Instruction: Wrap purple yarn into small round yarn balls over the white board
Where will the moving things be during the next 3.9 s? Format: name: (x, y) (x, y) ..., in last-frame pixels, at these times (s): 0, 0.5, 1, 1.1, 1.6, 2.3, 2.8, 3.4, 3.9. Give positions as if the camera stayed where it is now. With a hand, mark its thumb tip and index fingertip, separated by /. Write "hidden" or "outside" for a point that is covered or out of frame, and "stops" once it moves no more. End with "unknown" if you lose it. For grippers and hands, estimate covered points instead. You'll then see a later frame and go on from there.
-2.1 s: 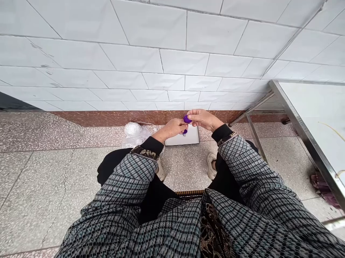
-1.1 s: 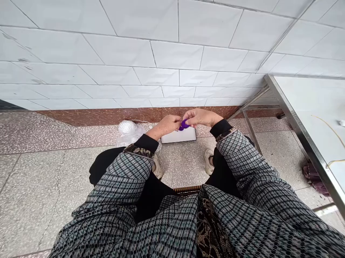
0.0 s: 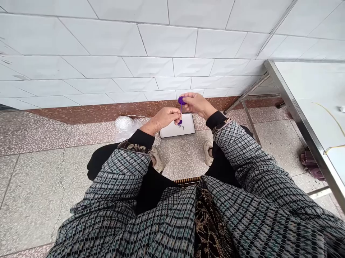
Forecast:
purple yarn ball: (182, 100) (180, 119) (179, 110) (179, 109) (181, 120) (180, 117) (181, 104) (182, 112) (182, 116)
right hand: (179, 103)/(179, 100) (179, 120)/(177, 115) (174, 109)/(176, 107) (175, 108)/(177, 105) (178, 120)/(180, 118) (178, 119)/(179, 115) (179, 104)/(180, 102) (180, 114)/(182, 110) (178, 115)/(180, 111)

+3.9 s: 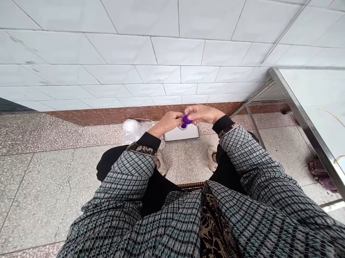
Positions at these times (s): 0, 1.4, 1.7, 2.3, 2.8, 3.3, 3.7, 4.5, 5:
purple yarn ball: (187, 120) (188, 109) (187, 112) (187, 110) (187, 113) stops
right hand: (183, 119)/(186, 115) (185, 110)/(187, 107) (184, 111)/(185, 108) (185, 112)/(185, 110) (185, 114)/(183, 111) (186, 116)/(185, 113) (182, 110)/(184, 109) (186, 118)/(184, 115) (185, 116)/(185, 113)

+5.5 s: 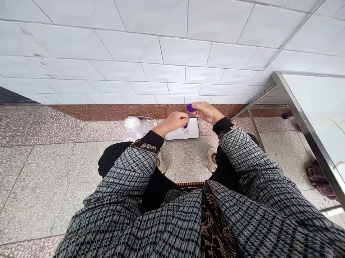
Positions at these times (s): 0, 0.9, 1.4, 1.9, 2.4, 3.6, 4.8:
purple yarn ball: (191, 108) (189, 110) (190, 113) (190, 111) (190, 117) (187, 108) (195, 111)
right hand: (189, 107)/(192, 107) (186, 110)/(188, 107) (189, 116)/(189, 113) (187, 111)/(190, 109) (187, 118)/(188, 116) (183, 108)/(186, 105) (192, 110)/(193, 109)

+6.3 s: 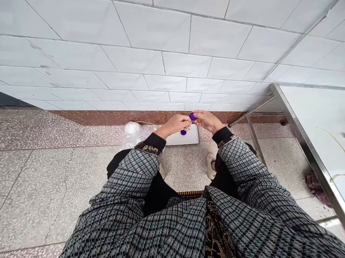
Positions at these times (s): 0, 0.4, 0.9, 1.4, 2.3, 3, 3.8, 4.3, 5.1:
purple yarn ball: (193, 116) (191, 124) (187, 122) (190, 113) (191, 115) (191, 117) (190, 118) (190, 115) (190, 114)
right hand: (190, 116)/(191, 115) (189, 124)/(190, 122) (185, 122)/(185, 120) (188, 114)/(189, 113) (189, 115)/(191, 113) (189, 116)/(190, 114) (189, 120)/(189, 116) (187, 113)/(189, 112) (188, 114)/(192, 113)

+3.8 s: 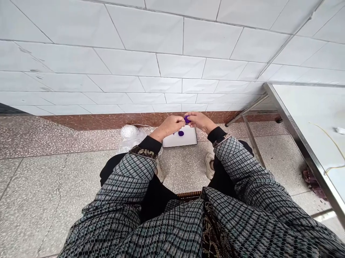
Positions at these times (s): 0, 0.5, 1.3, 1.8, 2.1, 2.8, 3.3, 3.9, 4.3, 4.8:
purple yarn ball: (187, 119) (187, 115) (187, 115) (187, 115) (183, 118) (186, 119) (192, 113) (189, 111) (191, 111) (194, 110)
left hand: (183, 124)/(182, 128) (186, 127)/(186, 131) (184, 123)/(184, 127) (183, 122)/(182, 126) (182, 123)/(183, 125) (184, 123)/(184, 127) (186, 128)/(186, 131) (186, 131)/(184, 134) stops
right hand: (186, 120)/(186, 117) (183, 115)/(185, 113) (185, 115)/(189, 113) (184, 111)/(188, 114) (182, 117)/(183, 114) (184, 121)/(184, 117) (187, 113)/(194, 109) (186, 112)/(191, 109) (186, 109)/(194, 109) (190, 106)/(195, 107)

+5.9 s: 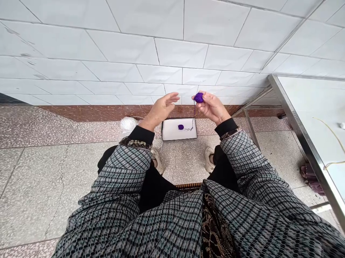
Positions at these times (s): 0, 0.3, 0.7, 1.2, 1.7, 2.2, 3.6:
purple yarn ball: (199, 97) (191, 103) (188, 105) (188, 104) (187, 105) (190, 102) (188, 121)
left hand: (174, 108)/(179, 94) (178, 111)/(182, 98) (182, 112)/(184, 101) (184, 109)/(183, 105) (181, 104)/(181, 106) (187, 117)/(187, 121) (181, 119)/(181, 122)
right hand: (198, 92)/(198, 94) (188, 97)/(189, 99) (185, 99)/(186, 101) (184, 100)/(186, 101) (183, 105)/(185, 103) (184, 102)/(191, 101) (186, 123)/(187, 117)

